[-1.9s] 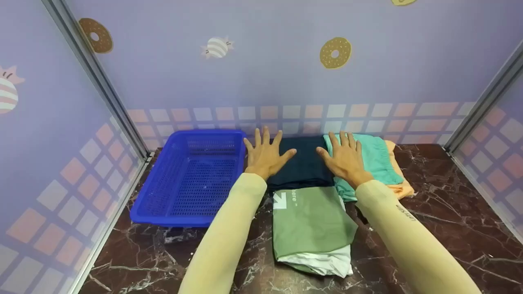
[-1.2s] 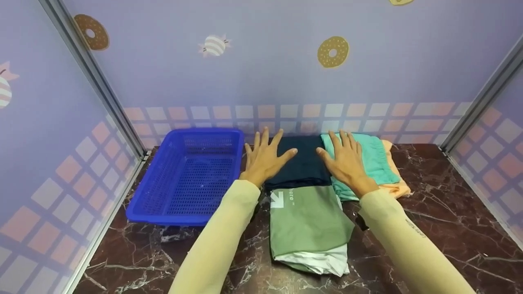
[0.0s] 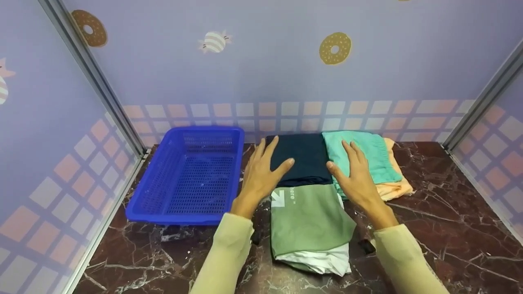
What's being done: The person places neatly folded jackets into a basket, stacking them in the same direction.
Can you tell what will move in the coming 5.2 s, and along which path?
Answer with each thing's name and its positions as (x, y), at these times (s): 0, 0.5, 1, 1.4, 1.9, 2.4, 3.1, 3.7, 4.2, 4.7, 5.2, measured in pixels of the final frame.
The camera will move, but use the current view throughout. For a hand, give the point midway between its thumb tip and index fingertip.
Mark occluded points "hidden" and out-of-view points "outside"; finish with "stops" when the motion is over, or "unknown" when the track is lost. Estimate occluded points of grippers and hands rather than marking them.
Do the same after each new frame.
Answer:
left hand: (281, 145) (277, 164) (275, 178) (273, 185) (275, 194) (275, 197) (279, 205) (281, 208) (281, 208) (279, 208) (277, 204)
right hand: (333, 148) (337, 164) (337, 176) (332, 185) (334, 192) (332, 200) (330, 202) (326, 203) stops

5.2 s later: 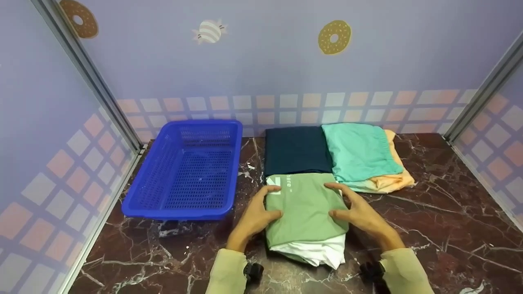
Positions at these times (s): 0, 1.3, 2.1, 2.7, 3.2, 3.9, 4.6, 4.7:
folded green and white jacket: (305, 218) (302, 201) (274, 174) (242, 163) (218, 160) (194, 158) (189, 170) (189, 171)
left hand: (277, 198) (273, 180) (243, 151) (210, 141) (187, 134) (163, 132) (162, 147) (162, 148)
right hand: (324, 195) (323, 175) (297, 149) (267, 138) (245, 136) (221, 138) (214, 152) (213, 153)

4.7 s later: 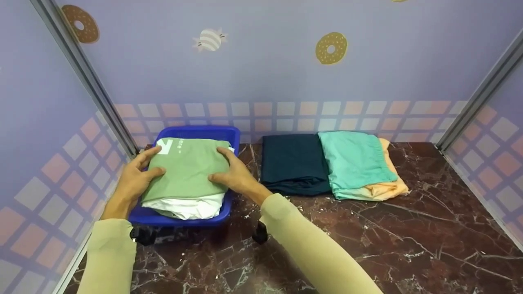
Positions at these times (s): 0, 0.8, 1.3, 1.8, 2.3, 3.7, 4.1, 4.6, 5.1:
folded green and white jacket: (187, 177) (184, 178) (184, 181) (184, 188) stops
left hand: (160, 154) (159, 163) (159, 167) (166, 169) (170, 164) (220, 145) (248, 150) (271, 159) (271, 163)
right hand: (211, 159) (206, 165) (204, 170) (203, 172) (204, 168) (248, 150) (275, 150) (299, 156) (312, 160)

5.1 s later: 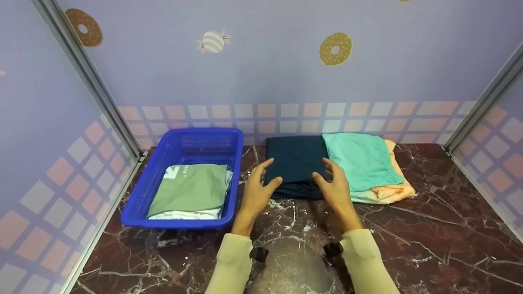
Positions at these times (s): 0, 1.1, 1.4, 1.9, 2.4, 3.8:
folded dark navy jacket: (297, 167) (296, 178) (295, 187) stops
left hand: (275, 166) (264, 171) (260, 173) (266, 176) stops
right hand: (317, 163) (319, 170) (320, 173) (317, 176) (313, 176) (312, 180)

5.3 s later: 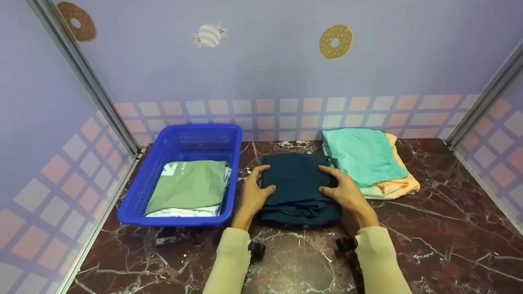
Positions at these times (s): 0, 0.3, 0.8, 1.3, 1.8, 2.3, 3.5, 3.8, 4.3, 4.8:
folded dark navy jacket: (297, 189) (299, 187) (302, 180) (294, 173) (275, 165) (244, 152) (185, 171) (181, 175) (182, 180) (184, 182)
left hand: (269, 174) (271, 172) (273, 166) (263, 159) (242, 152) (208, 136) (151, 151) (150, 157) (151, 163) (161, 173)
right hand: (316, 174) (318, 172) (322, 165) (317, 157) (299, 148) (268, 137) (210, 157) (209, 161) (210, 168) (211, 172)

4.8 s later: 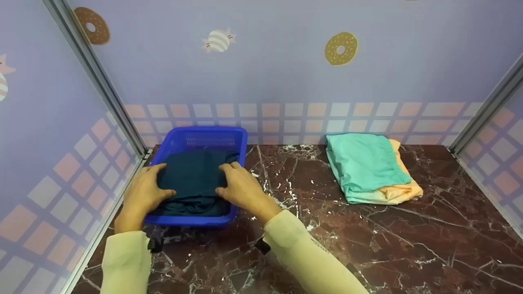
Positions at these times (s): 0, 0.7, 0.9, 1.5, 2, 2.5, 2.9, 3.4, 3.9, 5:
folded turquoise and peach jacket: (371, 168) (371, 168) (371, 168) (371, 168) (371, 168) (371, 168) (371, 168) (371, 168) (367, 168) (348, 180)
left hand: (168, 173) (206, 161) (223, 155) (267, 156) (291, 156) (310, 157) (323, 162) (334, 170) (349, 171) (315, 178)
right hand: (217, 174) (241, 165) (257, 162) (295, 158) (325, 152) (361, 151) (382, 158) (387, 170) (385, 171) (366, 173)

